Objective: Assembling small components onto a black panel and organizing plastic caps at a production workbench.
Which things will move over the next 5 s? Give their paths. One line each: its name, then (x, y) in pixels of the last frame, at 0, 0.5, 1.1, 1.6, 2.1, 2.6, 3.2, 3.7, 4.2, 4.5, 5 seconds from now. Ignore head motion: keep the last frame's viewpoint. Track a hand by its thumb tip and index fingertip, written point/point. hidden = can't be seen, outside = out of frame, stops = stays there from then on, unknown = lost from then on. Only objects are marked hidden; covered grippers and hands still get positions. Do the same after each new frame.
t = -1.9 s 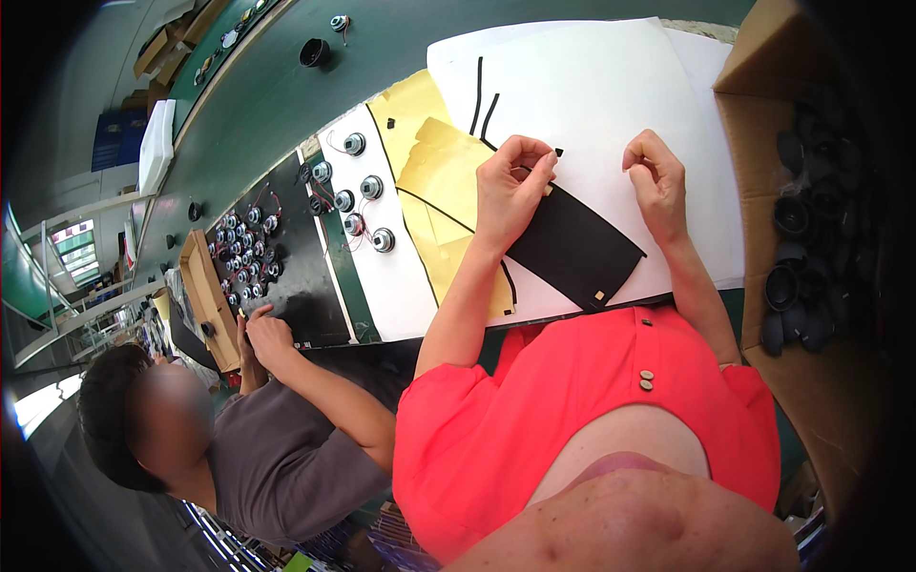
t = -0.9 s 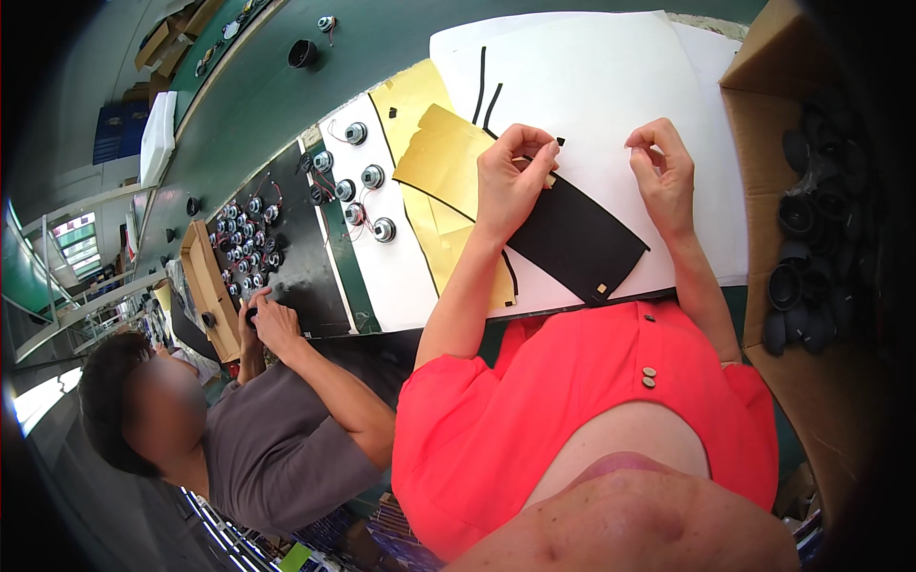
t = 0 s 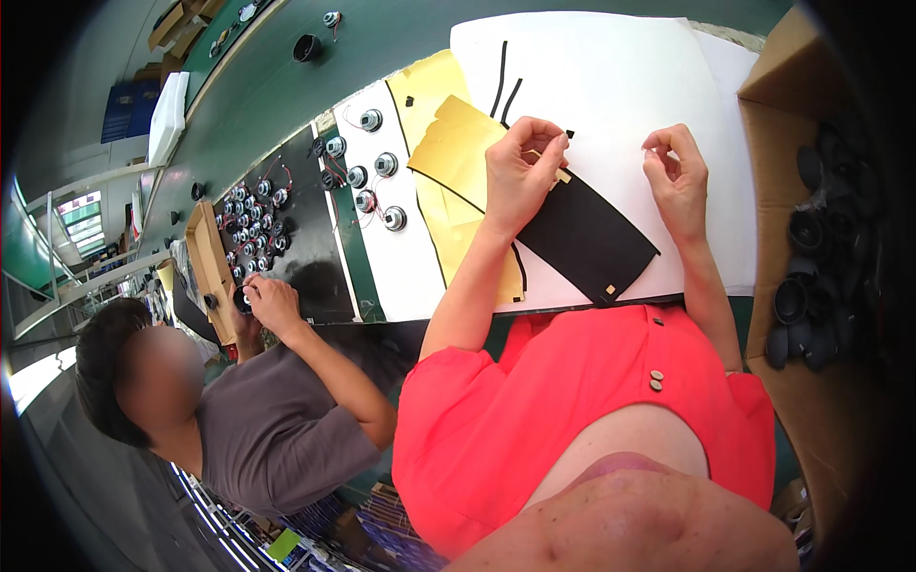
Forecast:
small black foam pad: (570, 134) (564, 136) (560, 130) (573, 131) (575, 130) (548, 125) (585, 102) (579, 108) (580, 106) stops
black plastic cap: (809, 167) (809, 167) (809, 167) (809, 167) (809, 167) (809, 167) (809, 167) (809, 167) (801, 156) (797, 154) (780, 150)
left hand: (564, 141)/(562, 138) (559, 142)/(557, 140) (556, 134)/(554, 136) (567, 137)/(565, 137) (566, 137)/(565, 137) (541, 129)/(543, 130) (579, 103)/(576, 107) stops
right hand: (653, 155)/(651, 154) (658, 154)/(653, 154) (655, 147)/(648, 144) (656, 144)/(651, 141) (653, 138)/(646, 129) (643, 142)/(634, 134) (639, 143)/(636, 149) (647, 139)/(641, 140) (790, 152)/(805, 147) (785, 154)/(805, 144) (772, 153)/(792, 132)

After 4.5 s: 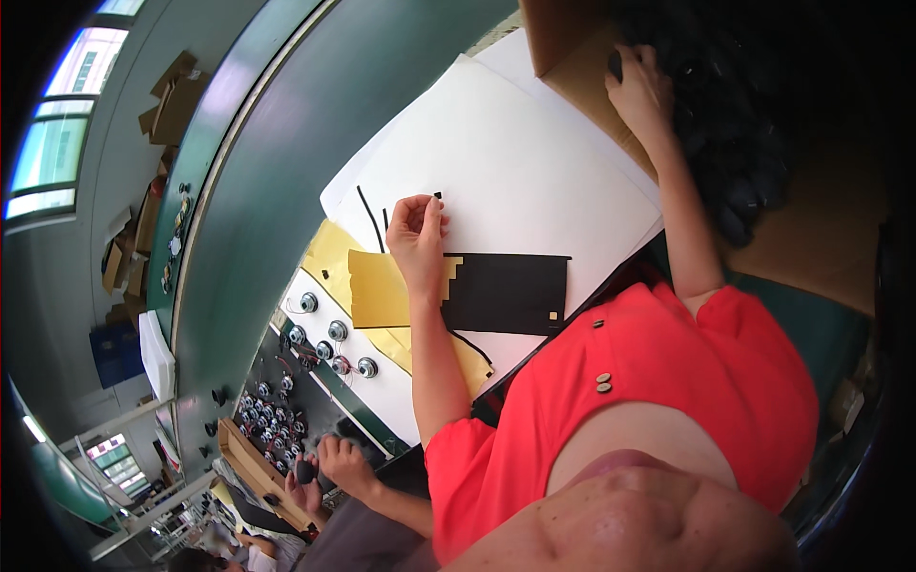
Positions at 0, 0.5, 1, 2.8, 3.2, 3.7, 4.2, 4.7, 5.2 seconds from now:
small black foam pad: (438, 194) (437, 193) (444, 186) (478, 211) (483, 213) (464, 219) (470, 208) (478, 200) (477, 208)
black plastic cap: (617, 64) (599, 79) (487, 173) (344, 174) (293, 203) (269, 244) stops
black plastic cap: hidden hidden hidden hidden hidden hidden (643, 51) (536, 100) (332, 131)
left hand: (434, 203)/(434, 204) (434, 200)/(434, 202) (441, 193)/(442, 193) (476, 214)/(478, 214) (479, 220)/(481, 219) (459, 223)/(458, 222) (464, 214)/(465, 214) (474, 202)/(476, 203) (474, 212)/(474, 211)
right hand: (612, 74)/(618, 47) (601, 86)/(599, 53) (505, 171)/(485, 148) (361, 142)/(366, 141) (291, 195)/(295, 182) (429, 123)/(441, 126) (651, 51)/(656, 30) (552, 87)/(553, 50) (339, 135)/(315, 116)

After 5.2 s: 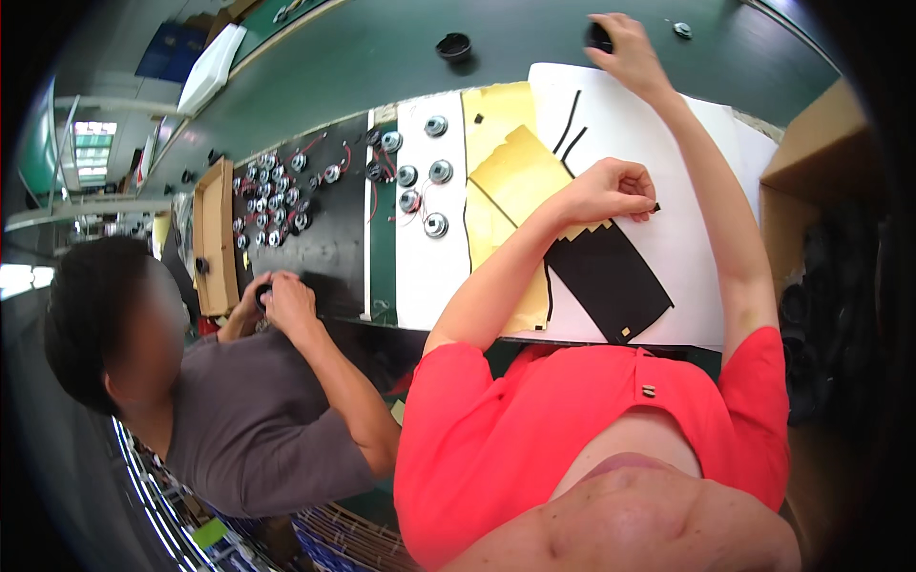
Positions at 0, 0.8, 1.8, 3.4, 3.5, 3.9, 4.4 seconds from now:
small black foam pad: (655, 207) (647, 130) hidden hidden hidden hidden hidden
black plastic cap: (598, 39) (443, 51) stops
black plastic cap: hidden hidden hidden hidden hidden (831, 224) (719, 196)
left hand: (652, 207)/(649, 206) (642, 130)/(640, 130) (633, 16)/(629, 14) (640, 193)/(643, 184) (638, 219)/(641, 209) (611, 228)/(613, 215) (607, 226)/(612, 211)
right hand: (595, 46)/(593, 15) (642, 164)/(649, 141) (658, 191)/(661, 166) (806, 228)/(829, 216) (809, 231)/(822, 221) (824, 208)/(838, 207) (704, 190)/(718, 169)

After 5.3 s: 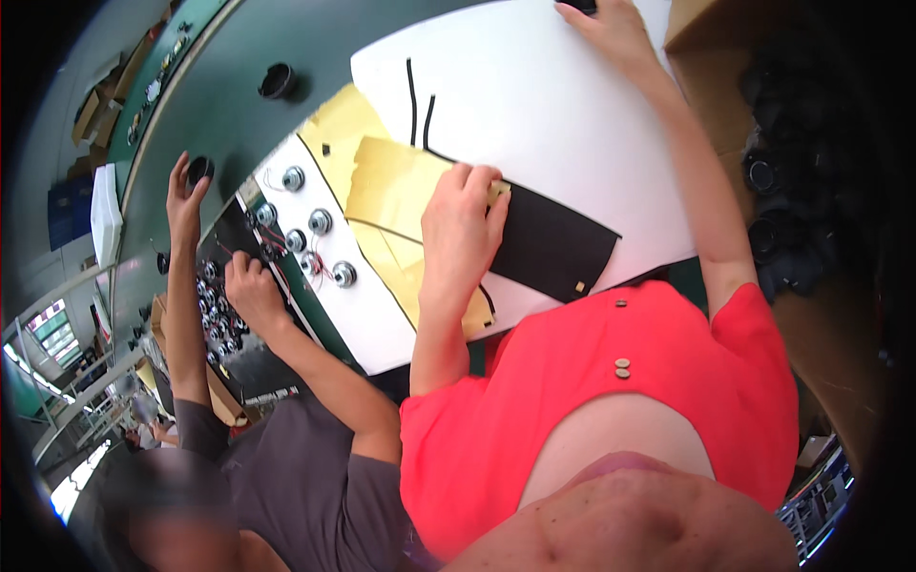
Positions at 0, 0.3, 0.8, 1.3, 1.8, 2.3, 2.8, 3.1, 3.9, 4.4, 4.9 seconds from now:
black plastic cap: (578, 4) hidden hidden hidden outside stops
small black foam pad: hidden hidden hidden hidden hidden hidden hidden (511, 142) (529, 117) (529, 118) (537, 118)
black plastic cap: hidden hidden hidden hidden hidden hidden hidden hidden hidden (742, 82) (730, 68)
left hand: (501, 194)/(495, 180) (508, 192)/(506, 183) (504, 193)/(504, 180) (501, 191)/(499, 187) (502, 186)/(503, 179) (493, 189)/(491, 183) (479, 186)/(474, 183) (504, 145)/(497, 146) (524, 119)/(522, 118) (523, 120)/(521, 119) (532, 120)/(528, 119)
right hand: (567, 8)/outside outside outside (546, 126)/(537, 102) (547, 117)/(533, 92) (540, 120)/(527, 90) (527, 190)/(514, 134) (536, 162)/(528, 121) (681, 98)/(687, 95) (736, 91)/(753, 78) (731, 77)/(735, 59)

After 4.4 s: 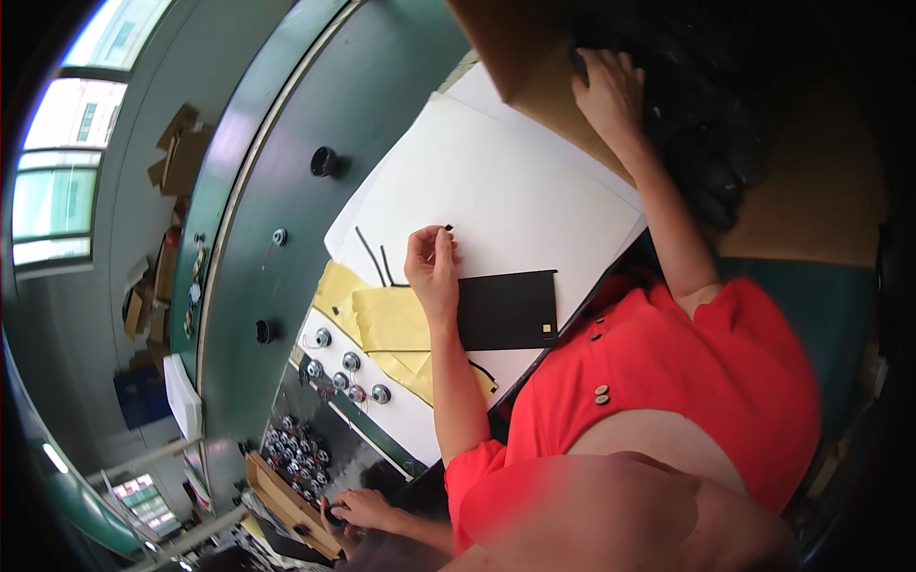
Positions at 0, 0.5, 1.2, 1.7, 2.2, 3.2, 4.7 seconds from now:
black plastic cap: (580, 64) (567, 62) (506, 130) (510, 126) (507, 132) stops
right hand: (581, 76)/(583, 51) (574, 68)/(564, 50) (516, 146)/(498, 135) (514, 140)/(505, 125) (510, 144)/(497, 122) stops

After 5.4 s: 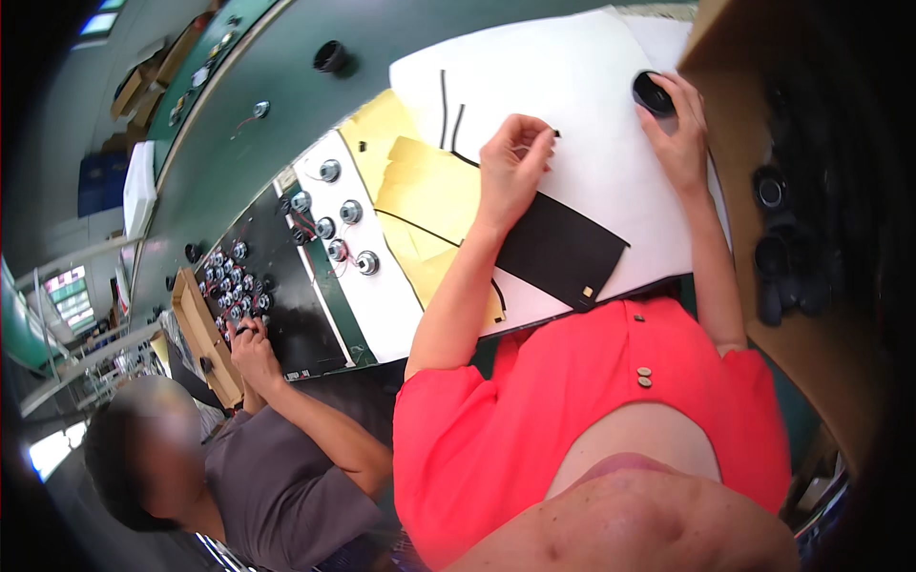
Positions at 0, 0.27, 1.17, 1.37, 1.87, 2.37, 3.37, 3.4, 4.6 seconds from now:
black plastic cap: (654, 94) (655, 92) (624, 69) (597, 34) outside outside outside stops
right hand: (647, 108)/(655, 80) (644, 108)/(654, 79) (628, 84)/(632, 52) (601, 45)/(604, 17) outside outside (740, 107)/(746, 103) (748, 106)/(755, 102) (754, 115)/(773, 100)

